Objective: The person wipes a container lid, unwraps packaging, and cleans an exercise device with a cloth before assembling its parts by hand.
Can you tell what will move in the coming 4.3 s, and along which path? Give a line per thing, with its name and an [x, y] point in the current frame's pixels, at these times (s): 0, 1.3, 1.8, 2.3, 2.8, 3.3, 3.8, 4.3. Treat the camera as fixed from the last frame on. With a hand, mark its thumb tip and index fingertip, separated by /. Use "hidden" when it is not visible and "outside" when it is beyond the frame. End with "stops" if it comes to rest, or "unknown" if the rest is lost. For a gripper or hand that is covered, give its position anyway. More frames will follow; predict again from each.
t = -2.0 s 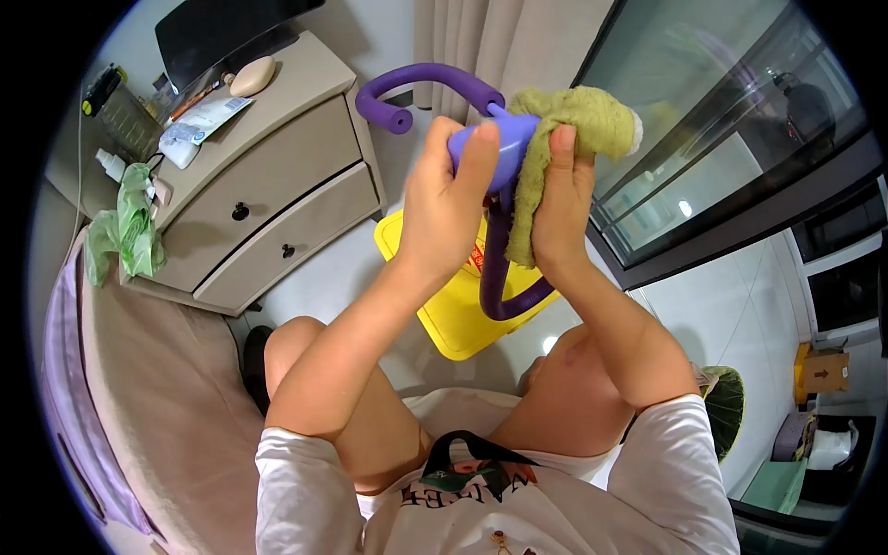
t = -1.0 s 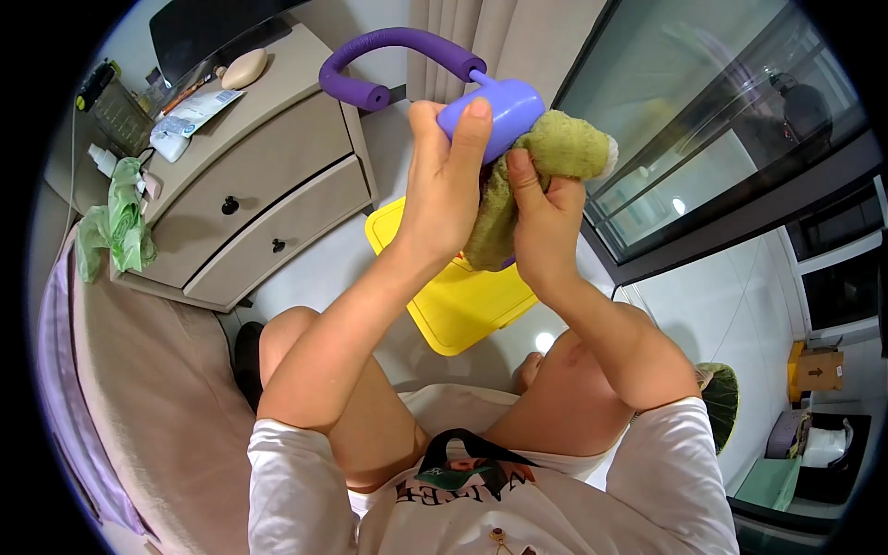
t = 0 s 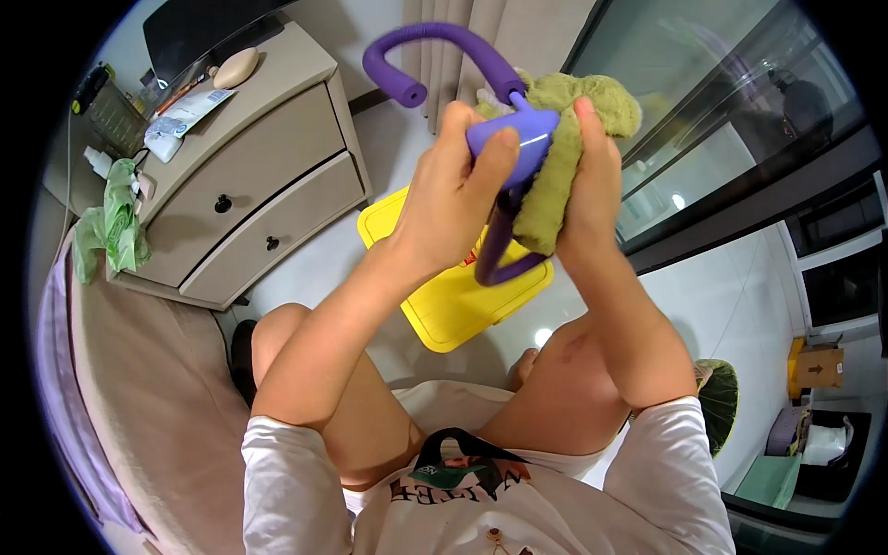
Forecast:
purple thigh exerciser: [519, 144] [488, 157] [495, 155] [516, 175] [426, 144] [383, 137] [462, 176] [437, 174]
green cleaning cloth: [562, 146] [530, 153] [528, 165] [473, 177] [495, 174] [448, 148] [499, 178] [463, 163]
left hand: [510, 132]/[482, 145] [511, 178]/[477, 141] [513, 177]/[475, 137] [452, 98]/[441, 72] [365, 59]/[391, 90] [395, 81]/[418, 103] [477, 109]/[465, 112] [442, 103]/[429, 116]
right hand: [590, 95]/[549, 109] [529, 102]/[510, 116] [543, 106]/[498, 118] [524, 107]/[491, 118] [531, 116]/[484, 121] [416, 211]/[448, 129] [485, 134]/[480, 133] [452, 159]/[445, 147]

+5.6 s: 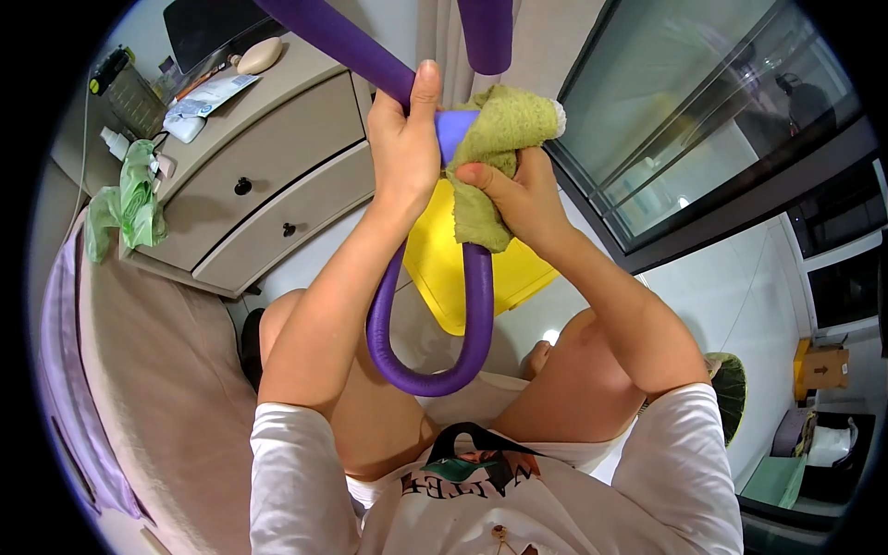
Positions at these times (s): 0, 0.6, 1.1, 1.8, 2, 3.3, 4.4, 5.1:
purple thigh exerciser: [455, 136] [463, 132] [478, 158] [469, 135] [476, 144] [462, 152] [494, 188] [496, 197]
green cleaning cloth: [495, 146] [530, 138] [523, 134] [536, 137] [543, 133] [521, 148] [542, 126] [529, 143]
left hand: [433, 62]/[440, 99] [397, 60]/[428, 97] [461, 83]/[463, 115] [410, 61]/[436, 94] [426, 68]/[451, 103] [394, 47]/[419, 65] [488, 86]/[503, 89] [497, 101]/[483, 89]
right hand: [458, 165]/[465, 141] [545, 119]/[502, 140] [491, 135]/[482, 140] [482, 178]/[472, 165] [487, 179]/[484, 153] [465, 189]/[477, 132] [502, 127]/[500, 118] [501, 140]/[500, 144]

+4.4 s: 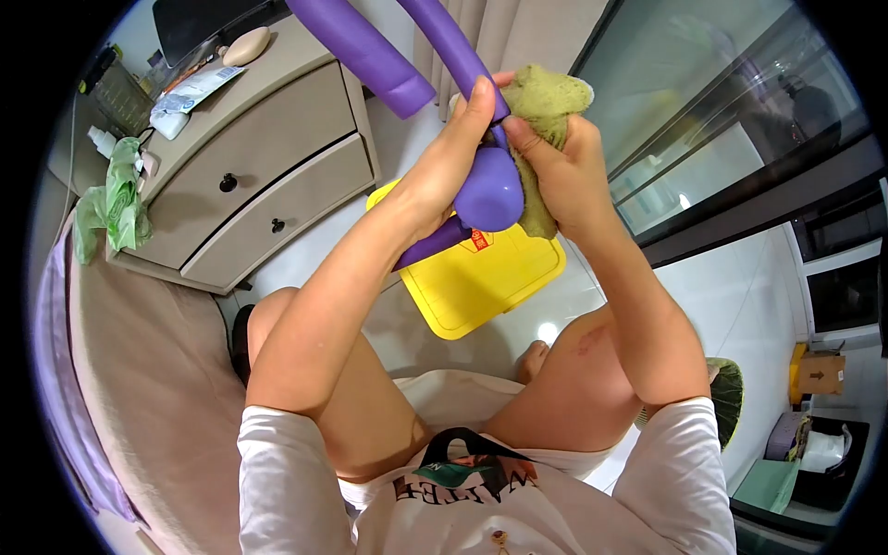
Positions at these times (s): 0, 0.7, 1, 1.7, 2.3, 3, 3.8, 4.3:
purple thigh exerciser: [488, 189] [490, 197] [470, 190] [481, 216] [484, 240] [493, 218] [500, 185] [514, 211]
green cleaning cloth: [542, 122] [528, 139] [538, 137] [533, 164] [539, 144] [566, 136] [563, 142] [600, 123]
left hand: [484, 77]/[501, 81] [493, 93]/[480, 80] [476, 84]/[473, 83] [505, 110]/[474, 83] [514, 175]/[493, 129] [517, 235]/[486, 113] [518, 217]/[485, 118] [501, 236]/[499, 145]
right hand: [499, 122]/[497, 112] [498, 136]/[496, 140] [555, 92]/[521, 109] [543, 100]/[509, 115] [503, 122]/[510, 125] [589, 82]/[548, 81] [552, 103]/[555, 96] [600, 76]/[610, 78]

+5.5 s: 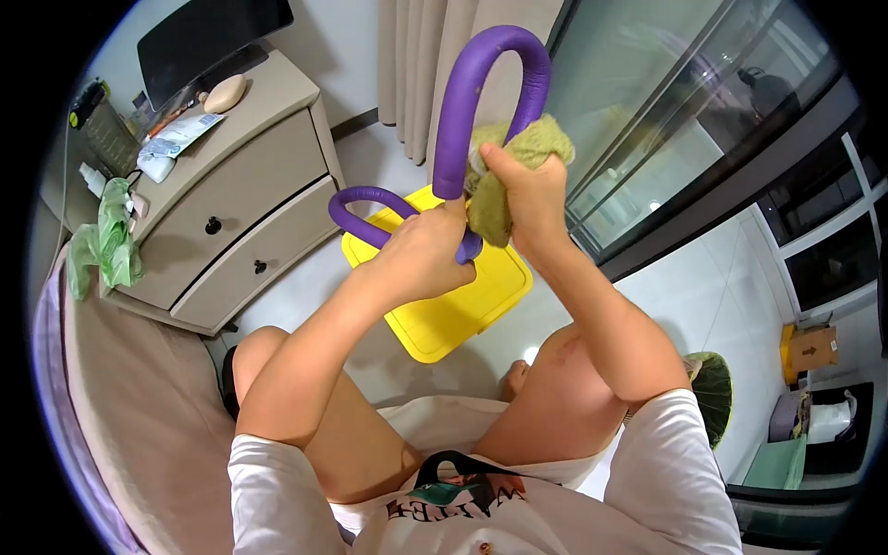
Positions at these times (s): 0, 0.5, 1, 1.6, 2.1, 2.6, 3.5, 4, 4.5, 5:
purple thigh exerciser: [468, 246] [473, 259] [454, 242] [443, 263] [447, 280] [432, 294] [393, 285] [436, 229] [441, 211] [449, 215]
green cleaning cloth: [511, 164] [537, 146] [502, 175] [549, 145] [566, 138] [511, 123] [491, 177] [553, 140] [564, 148] [537, 161]
left hand: [463, 264]/[460, 212] [465, 275]/[470, 229] [457, 261]/[465, 204] [455, 275]/[465, 212] [475, 140]/[489, 176] [459, 140]/[473, 201] [426, 114]/[454, 137] [447, 262]/[445, 195] [470, 232]/[441, 193] [482, 239]/[441, 195]
right hand: [487, 148]/[498, 145] [521, 118]/[535, 117] [474, 156]/[484, 163] [538, 115]/[546, 121] [516, 139]/[522, 135] [484, 153]/[492, 117] [505, 133]/[486, 146] [593, 90]/[576, 91] [607, 109]/[588, 110] [586, 128]/[557, 132]

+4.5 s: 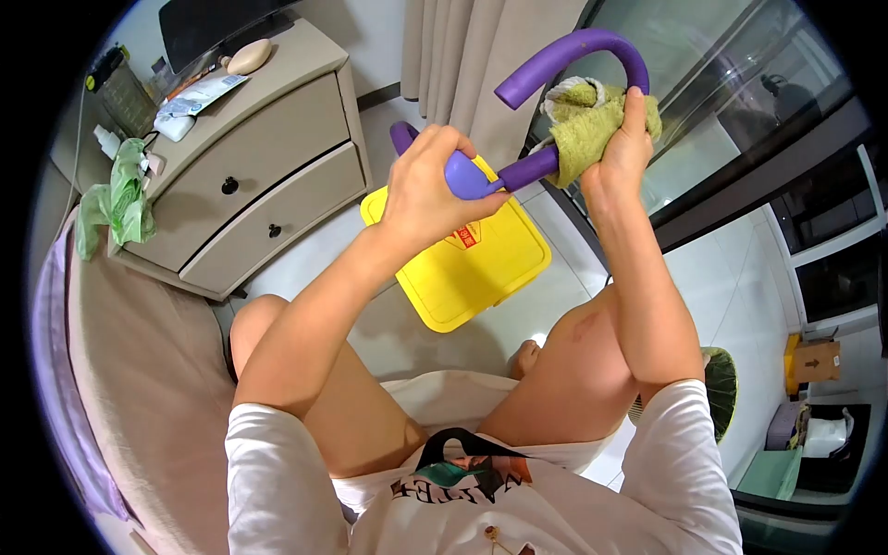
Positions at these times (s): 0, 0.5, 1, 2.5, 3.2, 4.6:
purple thigh exerciser: [466, 176] [474, 180] [467, 166] [366, 91] [402, 48] outside
green cleaning cloth: [590, 125] [563, 135] [568, 127] [574, 151] [542, 181] [509, 157]
left hand: [494, 198]/[468, 157] [506, 205]/[469, 158] [500, 193]/[461, 148] [447, 114]/[450, 132] [453, 116]/[439, 130] [419, 147]/[390, 132]
right hand: [634, 91]/[614, 91] [613, 107]/[584, 108] [608, 91]/[579, 94] [580, 124]/[593, 110] [516, 154]/[523, 136] [473, 168]/[476, 152]

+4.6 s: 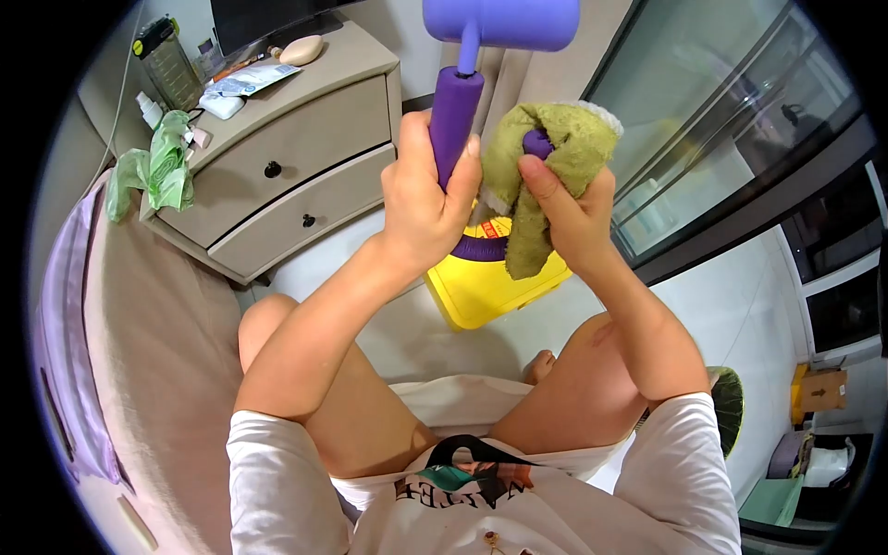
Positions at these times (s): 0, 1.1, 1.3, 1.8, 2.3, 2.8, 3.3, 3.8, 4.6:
purple thigh exerciser: [499, 19] [583, 145] [587, 154] [576, 173] [534, 167] [571, 130] [610, 118] [608, 129] [562, 117]
green cleaning cloth: [552, 160] [605, 206] [625, 210] [603, 228] [551, 230] [573, 207] [594, 192] [596, 208] [551, 197]
left hand: [477, 143]/[452, 128] [491, 191]/[464, 174] [488, 197]/[473, 178] [530, 238]/[518, 225] [510, 219]/[495, 211] [519, 184]/[492, 152] [501, 175]/[474, 175] [517, 169]/[484, 154] [483, 199]/[453, 183]
right hand: [522, 166]/[523, 153] [628, 109]/[581, 113] [638, 146]/[584, 113] [605, 173]/[579, 124] [543, 170]/[539, 131] [608, 111]/[579, 104] [657, 108]/[617, 90] [645, 117]/[607, 108] [614, 129]/[558, 131]

